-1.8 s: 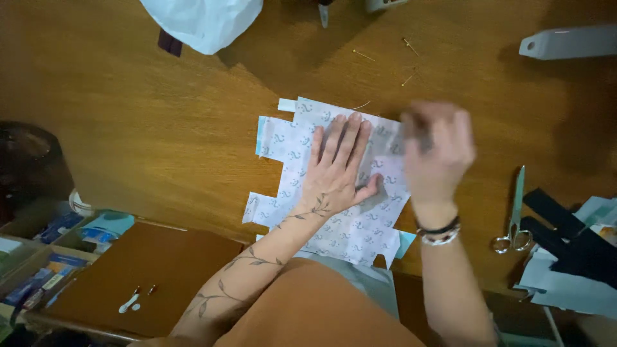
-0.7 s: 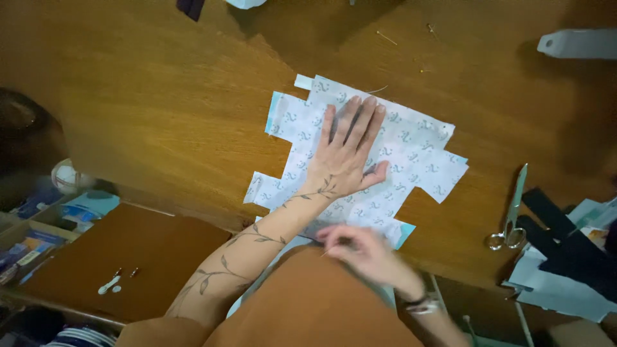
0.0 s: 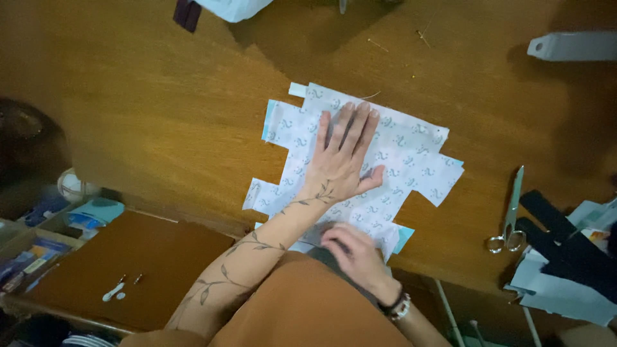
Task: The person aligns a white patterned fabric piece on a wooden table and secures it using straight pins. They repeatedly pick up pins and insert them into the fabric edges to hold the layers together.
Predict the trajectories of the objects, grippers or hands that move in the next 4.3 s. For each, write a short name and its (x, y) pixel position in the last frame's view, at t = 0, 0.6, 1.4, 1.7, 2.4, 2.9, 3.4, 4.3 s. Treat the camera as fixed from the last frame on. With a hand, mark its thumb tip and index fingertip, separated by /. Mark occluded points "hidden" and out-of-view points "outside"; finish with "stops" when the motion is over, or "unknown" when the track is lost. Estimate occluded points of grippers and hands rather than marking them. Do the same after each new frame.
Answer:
straight pin: (360, 189) (394, 123) (393, 118) (392, 118) (392, 117) (391, 116) (383, 116) (372, 117)
left hand: (382, 161)/(378, 111) (383, 161)/(379, 111) (384, 151)/(373, 108) (374, 136)/(373, 109) (363, 130)/(371, 111) (361, 129)/(371, 112) (358, 129)/(370, 113) (356, 131)/(368, 114)
right hand: (326, 240)/(326, 233) (397, 128)/(399, 120) (397, 122)/(400, 118) (398, 121)/(400, 116) (399, 117)/(400, 114) (399, 117)/(399, 114) (390, 115)/(392, 113) (386, 113)/(397, 105)

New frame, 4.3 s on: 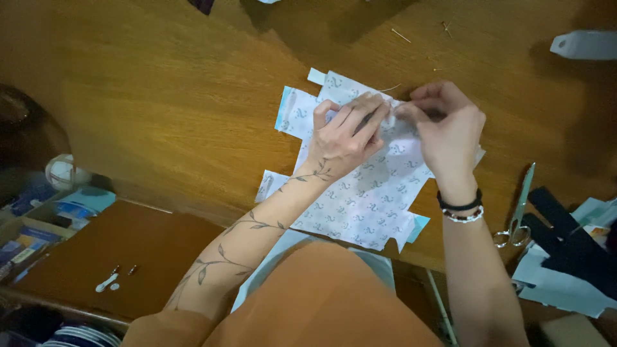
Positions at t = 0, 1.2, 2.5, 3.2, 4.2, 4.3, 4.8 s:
straight pin: (438, 74) (440, 77) hidden (334, 122) hidden hidden hidden
left hand: (375, 123)/(388, 106) (349, 166)/(361, 154) (350, 214)/(350, 182) (366, 165)/(362, 143) (368, 154)/(353, 107) (369, 154)/(355, 108) (372, 155)/(350, 105)
right hand: (403, 106)/(415, 98) (446, 83)/(450, 82) (345, 138)/(344, 146) (335, 119)/(334, 126) (403, 104)/(397, 95) (390, 85)/(381, 72) (355, 88)/(350, 93)

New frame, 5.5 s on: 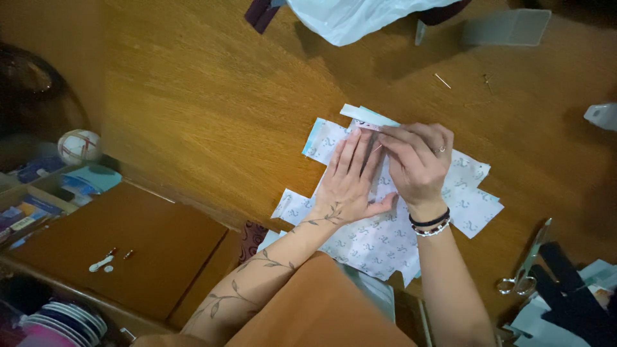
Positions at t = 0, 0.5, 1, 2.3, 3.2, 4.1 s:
straight pin: (379, 146) (382, 152) hidden hidden hidden (387, 130)
right hand: (391, 136)/(379, 138) (396, 138)/(385, 140) (421, 138)/(413, 143) (409, 150)/(396, 151) (414, 142)/(406, 144) (390, 130)/(390, 127)

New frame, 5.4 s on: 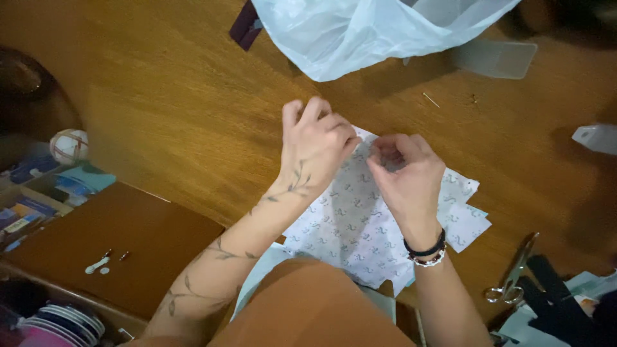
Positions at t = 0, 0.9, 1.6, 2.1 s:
white anchor-patterned fabric piece: (370, 206) (367, 211) (359, 211) (359, 211)
left hand: (353, 134)/(348, 140) (353, 135)/(356, 131) (353, 136)/(350, 143) (349, 130)/(361, 133)

